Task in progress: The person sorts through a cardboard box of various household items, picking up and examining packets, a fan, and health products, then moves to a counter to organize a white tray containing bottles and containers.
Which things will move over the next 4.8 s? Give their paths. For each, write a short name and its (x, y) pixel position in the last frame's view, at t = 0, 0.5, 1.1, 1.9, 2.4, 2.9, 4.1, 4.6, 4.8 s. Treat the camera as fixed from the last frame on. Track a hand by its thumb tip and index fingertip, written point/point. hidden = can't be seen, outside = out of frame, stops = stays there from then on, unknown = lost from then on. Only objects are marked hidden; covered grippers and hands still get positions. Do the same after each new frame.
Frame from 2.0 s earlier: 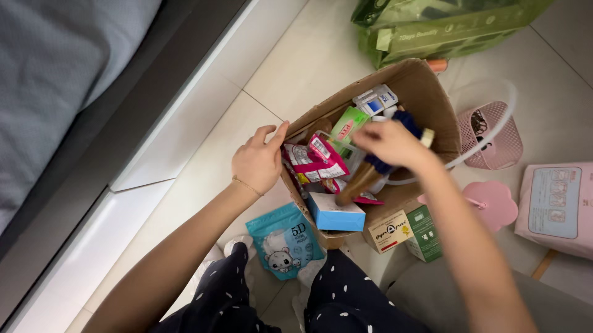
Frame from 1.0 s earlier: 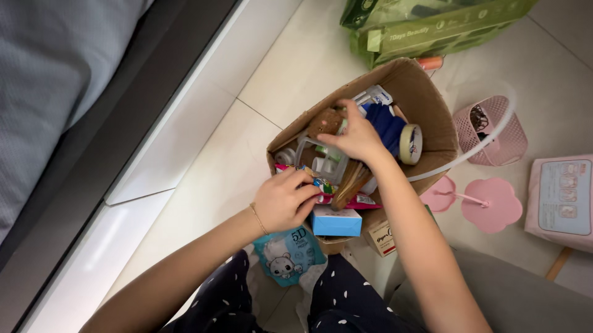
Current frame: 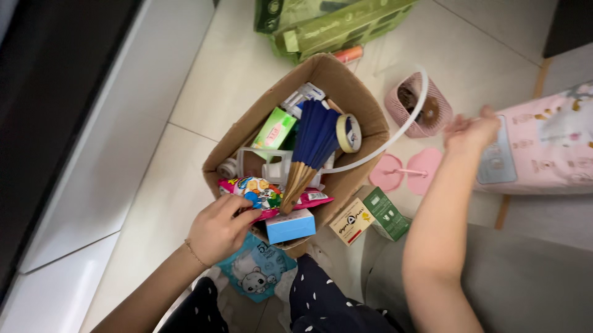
blue folding fan with wooden handle: (309, 151) (301, 151) (370, 131) (281, 181) (145, 211) (135, 218) stops
pink snack packet: (253, 193) (249, 198) (246, 194) (242, 162) (242, 162) (307, 124) (251, 182) (250, 201) (252, 204)
pink snack packet: (311, 198) (311, 198) (311, 198) (311, 198) (311, 198) (297, 195) hidden (232, 200) (234, 200)
left hand: (248, 221)/(258, 212) (248, 231)/(258, 222) (250, 223)/(244, 204) (264, 243)/(267, 227) (186, 245)/(154, 219) (255, 215)/(256, 203) (197, 141)/(242, 142) (224, 159)/(231, 147) (227, 164)/(237, 146)
right hand: (488, 107)/(476, 114) (322, 180)/(292, 161) (407, 98)/(390, 109) (307, 145)/(288, 153) (278, 151)/(284, 126) (321, 136)/(330, 120) (260, 161)/(261, 144) (258, 185)/(252, 168) (266, 190)/(257, 168)

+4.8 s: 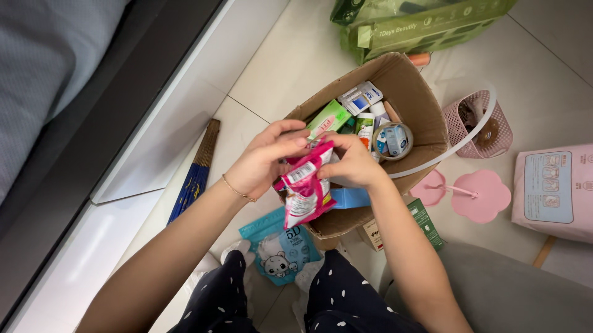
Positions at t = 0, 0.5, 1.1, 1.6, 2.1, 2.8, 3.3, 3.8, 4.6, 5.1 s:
blue folding fan with wooden handle: (197, 173) (197, 173) (197, 173) (197, 173) (197, 173) (197, 173) (197, 173) (197, 173) (242, 202) (262, 216)
pink snack packet: (308, 186) (316, 125) (323, 119) (210, 126) (183, 177) (56, 226) (200, 95) (225, 65) (155, 76) (155, 76)
pink snack packet: (283, 180) (282, 136) (275, 130) (228, 124) (175, 118) (1, 150) (213, 121) (242, 103) (170, 107) (170, 107)
dark drawer with white front: (190, 104) (190, 104) (190, 104) (190, 104) (190, 104) (195, 67) (287, 138) (275, 138) (295, 142) (263, 137)
left hand: (296, 141)/(303, 127) (273, 136)/(282, 118) (263, 124)/(292, 123) (221, 142)/(214, 120) (205, 191)/(195, 160) (118, 240)/(110, 196) (226, 136)/(191, 75) (238, 95)/(230, 51) (257, 172)/(253, 152) (262, 273)/(265, 258)
right hand: (319, 175)/(314, 153) (341, 117)/(318, 110) (353, 96)/(350, 84) (291, 123)/(301, 118) (283, 102)/(281, 78) (221, 108)/(215, 79) (300, 154)/(300, 132) (295, 150)/(296, 131) (308, 158)/(312, 140) (280, 138)/(282, 119)

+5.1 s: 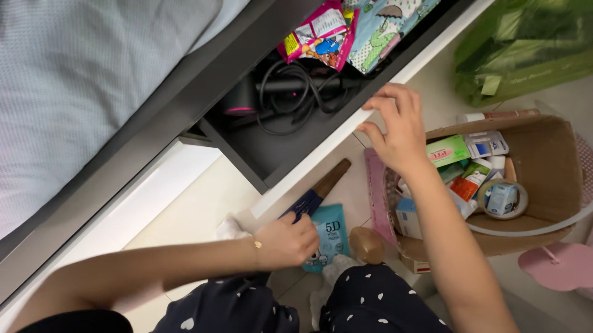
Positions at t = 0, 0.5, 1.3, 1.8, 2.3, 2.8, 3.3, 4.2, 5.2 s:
blue folding fan with wooden handle: (310, 199) (321, 223) (334, 77) (333, 112) (566, 191) hidden hidden hidden outside
dark drawer with white front: (371, 109) (367, 97) (381, 107) (276, 85) (303, 65) stops
left hand: (302, 250)/(309, 236) (306, 246)/(308, 221) (296, 130)/(301, 76) (327, 153)/(325, 99) outside unknown
right hand: (358, 125)/(368, 107) (362, 120)/(359, 101) (366, 127)/(367, 110) (350, 66)/(336, 60) outside unknown

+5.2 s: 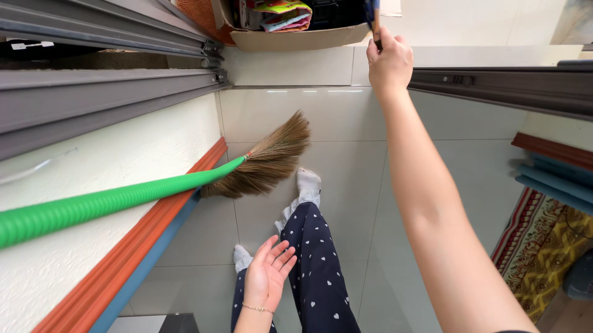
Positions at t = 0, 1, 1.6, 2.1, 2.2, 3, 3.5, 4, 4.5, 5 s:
left hand: (267, 243)/(276, 237) outside outside outside outside outside (17, 287)/(10, 282) outside outside outside
right hand: (371, 44)/(377, 36) outside outside outside outside outside outside outside outside outside

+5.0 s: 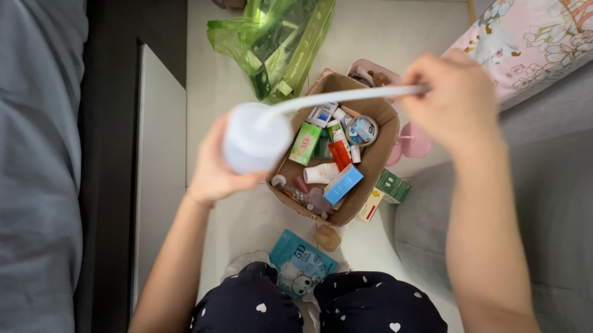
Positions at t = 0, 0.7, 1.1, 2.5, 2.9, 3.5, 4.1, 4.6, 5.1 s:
translucent plastic pump with hose: (257, 139) (220, 187) (320, 170) hidden hidden hidden hidden hidden hidden
blue and white product box: (343, 184) (343, 184) (343, 184) (343, 184) (343, 184) (345, 169) (376, 141) (346, 152) (314, 164)
white sunscreen tube: (321, 173) (321, 173) (321, 173) (321, 173) (321, 173) (316, 172) (333, 175) (316, 174) (337, 165)
left hand: (264, 175)/(247, 112) (206, 178)/(222, 162) (310, 152)/(317, 141) (253, 150)/(268, 158) (252, 187)/(253, 191) (306, 181)/(307, 171) (326, 185)/(322, 172) (303, 170)/(319, 181) (316, 185)/(326, 184)
right hand: (402, 87)/(411, 84) (388, 156)/(391, 155) (358, 172)/(354, 158) unknown

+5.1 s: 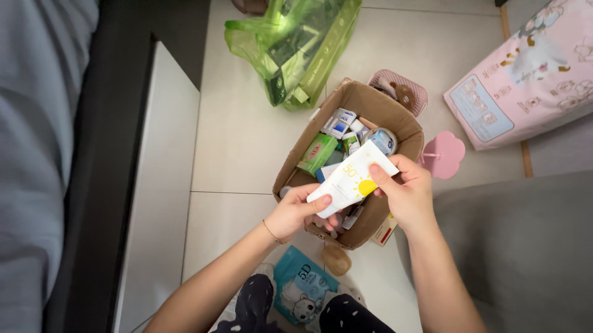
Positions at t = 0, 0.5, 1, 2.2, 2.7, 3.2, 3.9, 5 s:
blue and white product box: (328, 173) (328, 173) (328, 173) (326, 188) (397, 164) (388, 166) (408, 225) (235, 170)
white sunscreen tube: (353, 179) (359, 141) (341, 61) hidden hidden hidden hidden hidden
green plastic bag with packaging: (295, 48) (295, 48) (273, 27) (265, 104) stops
left hand: (329, 199)/(340, 199) (270, 53)/(247, 3) (285, 121)/(290, 109) (290, 188)/(283, 164) (296, 190)/(293, 180) (297, 187)/(296, 179) (279, 186)/(279, 173) (242, 190)/(234, 178)
right hand: (373, 168)/(372, 169) (375, 142)/(369, 139) (349, 62)/(343, 54) (323, 208)/(339, 164) (393, 184)/(406, 149) (422, 170)/(381, 155) (410, 235)/(414, 210) (367, 205)/(352, 197)

